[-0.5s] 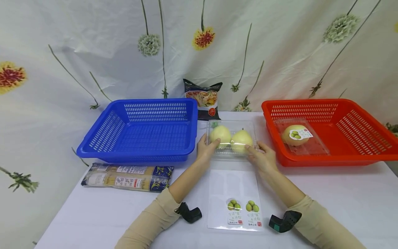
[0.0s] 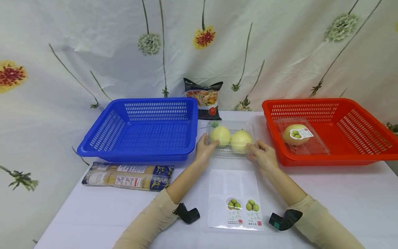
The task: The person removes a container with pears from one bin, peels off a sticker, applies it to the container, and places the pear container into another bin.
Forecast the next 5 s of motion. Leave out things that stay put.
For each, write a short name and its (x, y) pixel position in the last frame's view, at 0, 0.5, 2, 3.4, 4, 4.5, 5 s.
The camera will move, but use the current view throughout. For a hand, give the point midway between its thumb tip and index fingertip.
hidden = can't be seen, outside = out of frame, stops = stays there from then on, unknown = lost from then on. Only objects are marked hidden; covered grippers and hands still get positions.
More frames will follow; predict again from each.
white sticker backing sheet: (234, 199) (234, 199) (232, 164) (229, 152) (227, 156) (231, 195) (235, 189)
pear label sticker: (234, 211) (234, 211) (230, 182) (234, 169) (234, 183) (241, 163) (242, 147)
left hand: (203, 138) (207, 164) (211, 162) (217, 150) (217, 157) (218, 180) (209, 174)
right hand: (242, 146) (251, 162) (248, 148) (228, 161) (228, 172) (237, 154) (239, 141)

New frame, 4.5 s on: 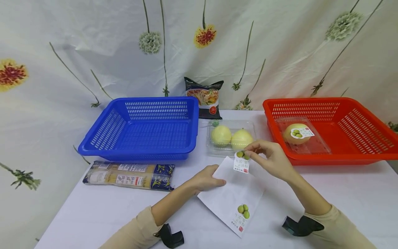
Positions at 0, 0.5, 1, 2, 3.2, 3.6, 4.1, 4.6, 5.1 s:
white sticker backing sheet: (231, 194) (236, 188) stops
pear label sticker: (242, 162) (243, 147) (240, 141) (233, 128) (234, 128) (233, 129) (233, 131) stops
left hand: (218, 179) (210, 174) (220, 169) (219, 124) (222, 128) stops
right hand: (238, 153) (240, 140) (237, 135) (232, 125) (227, 129) (227, 129) stops

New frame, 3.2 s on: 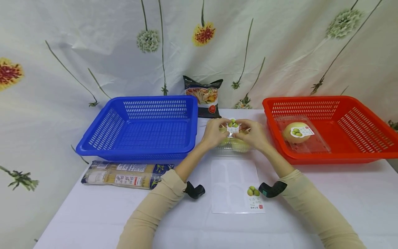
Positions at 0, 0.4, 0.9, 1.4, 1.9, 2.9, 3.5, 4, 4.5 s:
left hand: (221, 127) (222, 128) (222, 130) (223, 130) (223, 128) (211, 121) (211, 120) (213, 130) unknown
right hand: (227, 128) (226, 128) (226, 131) (226, 133) (226, 131) (240, 134) (234, 156) (243, 146) unknown

